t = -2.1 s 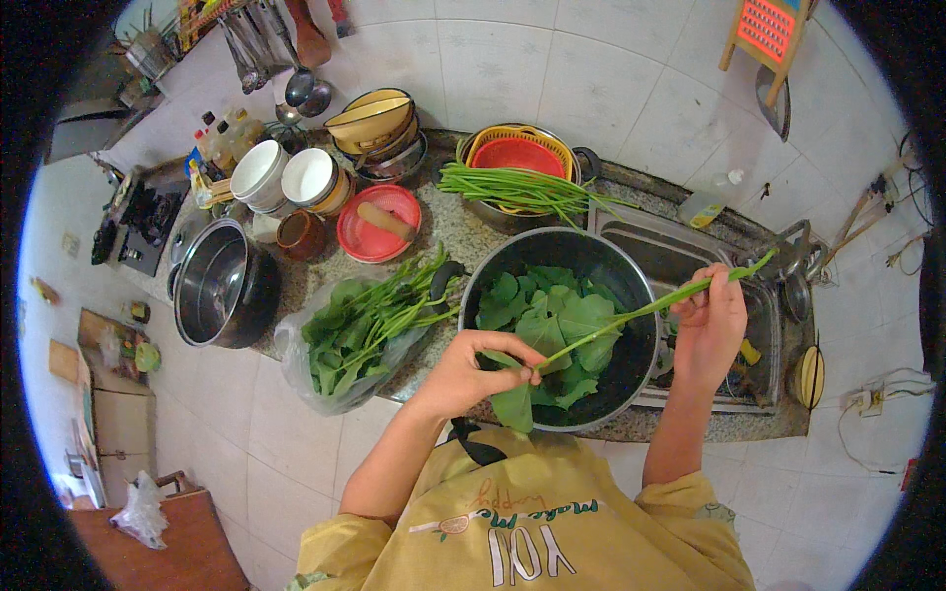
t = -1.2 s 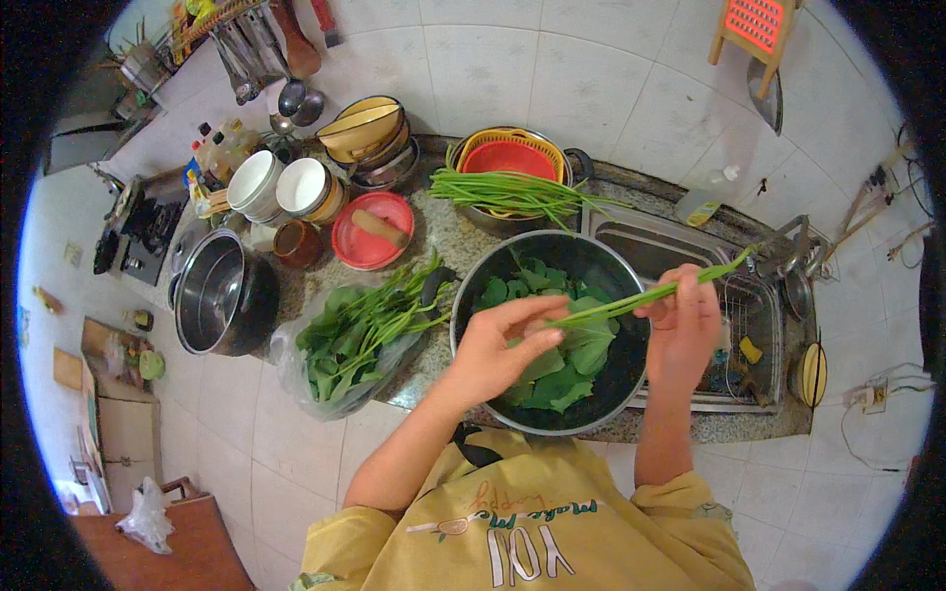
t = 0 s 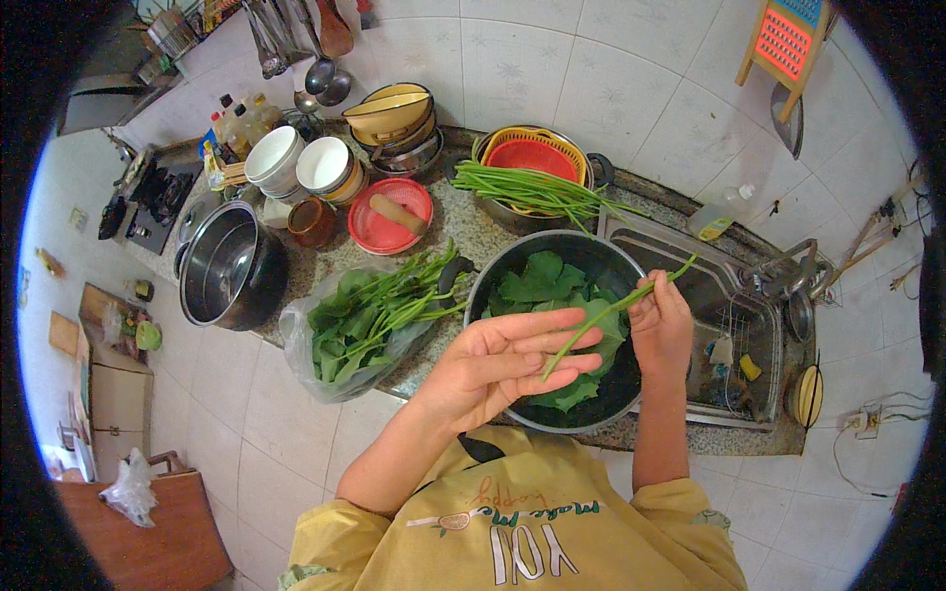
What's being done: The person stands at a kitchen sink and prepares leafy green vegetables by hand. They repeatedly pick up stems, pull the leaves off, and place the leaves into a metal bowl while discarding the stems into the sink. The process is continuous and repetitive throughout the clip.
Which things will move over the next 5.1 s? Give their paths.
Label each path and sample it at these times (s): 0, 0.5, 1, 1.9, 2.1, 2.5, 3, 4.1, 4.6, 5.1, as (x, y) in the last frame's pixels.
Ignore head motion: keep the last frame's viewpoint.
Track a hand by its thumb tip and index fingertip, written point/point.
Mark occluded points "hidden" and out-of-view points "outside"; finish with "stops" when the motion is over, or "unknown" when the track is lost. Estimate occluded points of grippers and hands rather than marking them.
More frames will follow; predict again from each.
long green vegetable stem: (615, 307) (617, 309) (593, 313) (533, 160) (502, 146) hidden hidden hidden hidden hidden
long green vegetable stem: hidden hidden hidden hidden hidden hidden (418, 306) (469, 310) (545, 334) (575, 342)
large lobed green leaf: hidden hidden hidden hidden hidden hidden hidden (319, 347) (394, 328) (443, 319)
left hand: (543, 355)/(574, 313) (526, 343)/(525, 306) (520, 349)/(534, 328) (469, 379)/(476, 368) (447, 393)/(454, 382) (443, 396)/(451, 384) (398, 331)/(395, 318) (427, 326)/(430, 308) (536, 332)/(539, 326) (562, 345)/(566, 333)
right hand: (667, 276)/(655, 278) (644, 288)/(633, 287) (583, 320)/(580, 299) (549, 164)/(548, 157) (526, 153)/(525, 147) (515, 185)/(515, 169) (511, 229)/(512, 216) (536, 315)/(528, 299) (569, 341)/(563, 330) (590, 358)/(584, 341)

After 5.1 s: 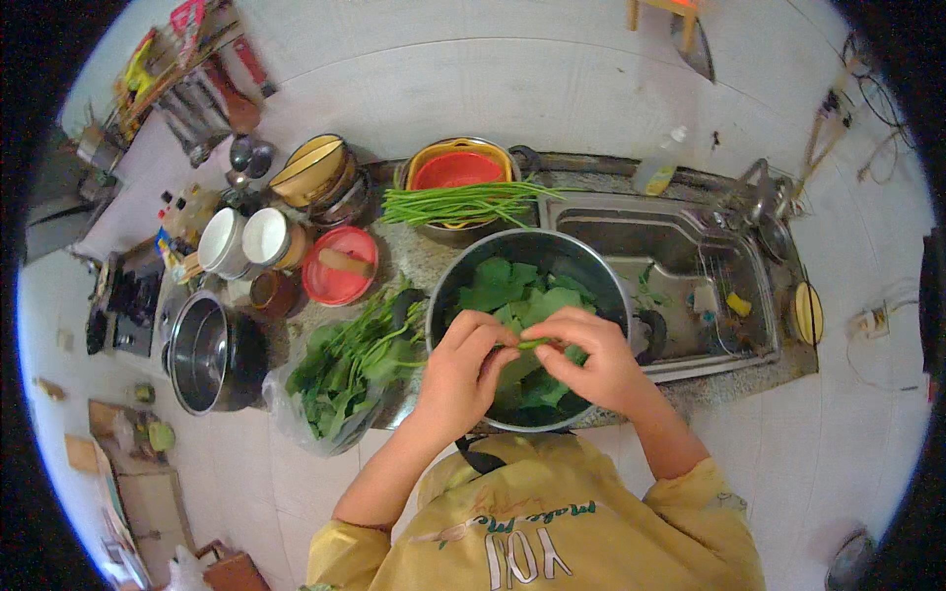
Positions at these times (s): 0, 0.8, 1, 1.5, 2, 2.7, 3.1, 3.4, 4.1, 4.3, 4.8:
long green vegetable stem: (520, 344) (456, 353) (534, 343) (544, 310) (580, 267) (566, 262) (580, 264) (587, 267) (642, 264) stops
large lobed green leaf: (387, 359) (419, 330) (419, 332) (518, 377) (525, 371) (527, 362) (524, 361) (532, 356) (543, 345) (537, 344) (534, 346)
left hand: (509, 351)/(507, 340) (521, 393)/(539, 387) (514, 352)/(544, 339) (543, 320)/(559, 306) (521, 381)/(518, 309) (505, 332)/(500, 331) (501, 325)/(500, 329) (494, 324)/(506, 332) (514, 378)/(510, 298) (515, 373)/(500, 290) (514, 363)/(503, 301)
right hand: (541, 356)/(531, 341) (610, 370)/(605, 365) (692, 289)/(694, 273) (546, 380)/(540, 355) (566, 298)/(553, 301) (555, 314)/(542, 293) (533, 347)/(546, 304) (544, 340)/(553, 316) (571, 301)/(583, 295) (566, 302)/(581, 294) (557, 312)/(572, 303)

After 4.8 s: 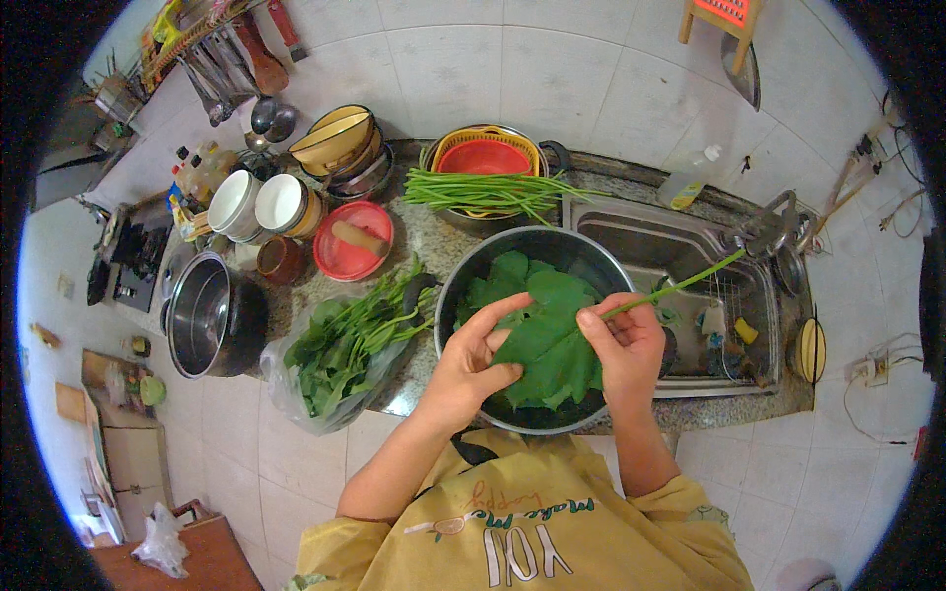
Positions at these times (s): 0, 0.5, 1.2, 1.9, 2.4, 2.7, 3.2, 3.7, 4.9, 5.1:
long green vegetable stem: (674, 287) (601, 308) (575, 302) (579, 279) (600, 297) (604, 299) (599, 334) (575, 211) hidden hidden
large lobed green leaf: (551, 350) (518, 381) (498, 387) (505, 375) (513, 375) (519, 381) (514, 359) (527, 348) hidden hidden
left hand: (530, 365)/(526, 300) (487, 330)/(483, 326) (475, 343)/(473, 346) (461, 342)/(467, 341) (504, 359)/(505, 344) (508, 359)/(510, 352) (494, 327)/(499, 327) (500, 348)/(493, 321) (362, 357)/(361, 347) (371, 337)/(364, 315)
right hand: (580, 319)/(595, 312) (635, 292)/(609, 291) (629, 261)/(606, 255) (513, 331)/(507, 321) (556, 319)/(551, 305) (585, 306)/(581, 296) (557, 334)/(549, 331) (575, 245)/(563, 223) (483, 229)/(482, 219) (499, 276)/(495, 267)

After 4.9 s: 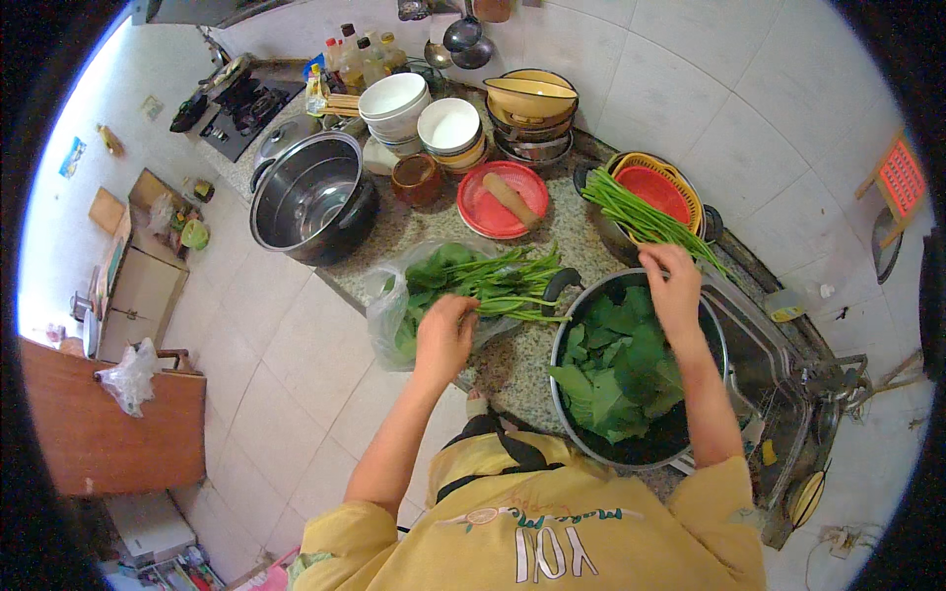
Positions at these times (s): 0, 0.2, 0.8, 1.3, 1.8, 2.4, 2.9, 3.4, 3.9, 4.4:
handful of green leaves: (440, 270) (440, 270) (441, 269) (440, 276) (452, 271) (614, 383) (633, 383) (625, 368) (636, 381) (648, 391)
large pointed green leaf: hidden hidden hidden hidden hidden hidden (649, 395) (651, 393) (657, 406) (663, 415)
left hand: (472, 316)/(475, 306) (485, 300)/(491, 276) (485, 303)/(475, 274) (465, 278)/(456, 257) (469, 262)/(456, 254) (620, 369)/(617, 350) (633, 389)/(630, 358) (630, 377)/(632, 347) (632, 386)/(640, 369) (655, 404)/(652, 384)
right hand: (645, 259)/(647, 249) (643, 308)/(642, 298) (656, 354)/(655, 347) (634, 351)/(634, 343) (665, 356)/(665, 347) (609, 404)/(633, 374) (671, 392)/(672, 386) (682, 387)/(667, 389) (666, 395)/(688, 367) (687, 388)/(678, 388)

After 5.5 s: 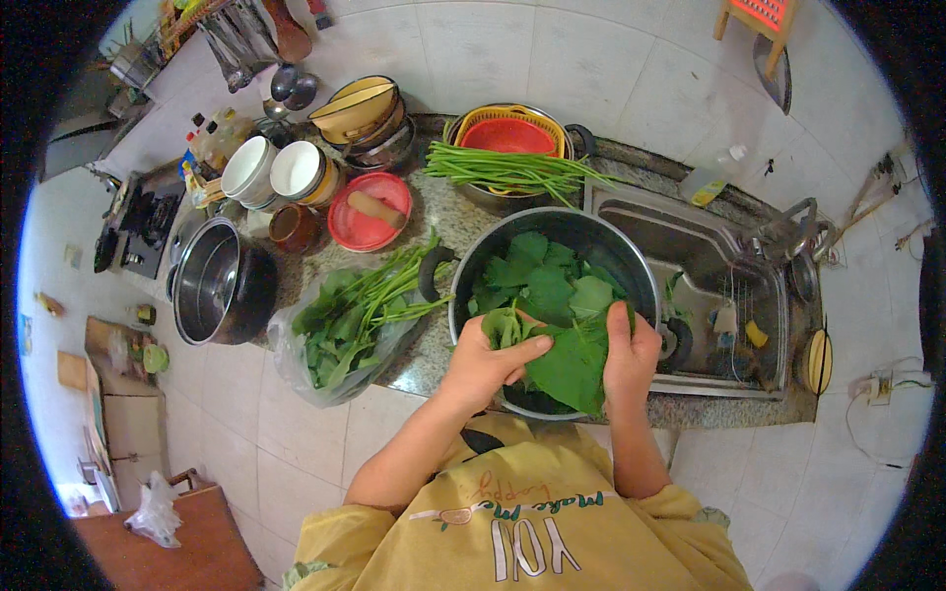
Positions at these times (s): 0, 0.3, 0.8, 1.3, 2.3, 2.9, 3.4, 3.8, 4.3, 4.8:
handful of green leaves: (508, 329) (478, 313) (509, 314) (527, 325) (525, 330) (536, 345) (537, 339) (528, 339) (497, 339) (528, 344)
large pointed green leaf: (573, 363) (558, 349) (556, 357) hidden hidden hidden hidden hidden hidden hidden
left hand: (550, 341)/(539, 333) (519, 314)/(511, 312) (493, 297)/(523, 277) (525, 327)/(521, 291) (518, 318)/(535, 290) (532, 335)/(518, 331) (533, 326)/(535, 323) (533, 325)/(529, 319) (508, 313)/(521, 290) (541, 350)/(540, 328)
right hand: (601, 309)/(594, 313) (593, 306)/(592, 299) (558, 327)/(564, 303) (551, 319)/(553, 308) (578, 303)/(570, 278) (565, 310)/(562, 301) (569, 316)/(561, 311) (560, 312)/(554, 313) (579, 301)/(586, 305) (562, 341)/(565, 327)

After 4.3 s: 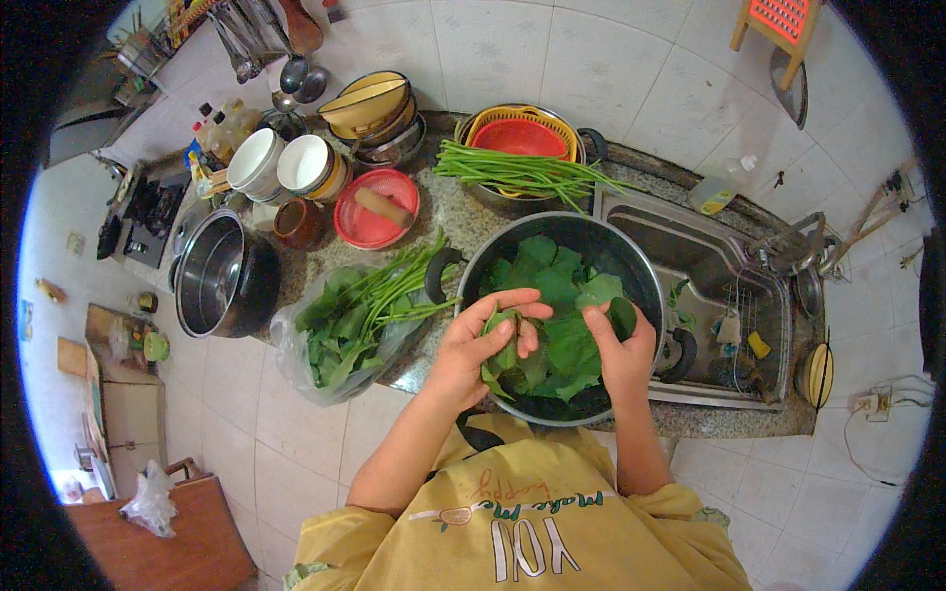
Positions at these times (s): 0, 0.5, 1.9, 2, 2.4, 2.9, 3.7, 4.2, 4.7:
handful of green leaves: (504, 346) (535, 351) (528, 335) (526, 339) (516, 342) (512, 337) (502, 343) (484, 337) (512, 343)
left hand: (516, 320)/(531, 297) (548, 358)/(547, 335) (519, 336)/(520, 329) (519, 334)/(515, 330) (527, 339)/(513, 339) (507, 321)/(501, 324) (531, 359)/(522, 302) (514, 345)/(503, 313) (506, 326)/(525, 293)
right hand: (587, 310)/(594, 313) (569, 349)/(572, 334) (555, 332)/(554, 304) (559, 326)/(556, 300) (552, 337)/(557, 303) (561, 343)/(568, 297) (568, 346)/(571, 331) (600, 309)/(599, 282) (553, 345)/(549, 323)

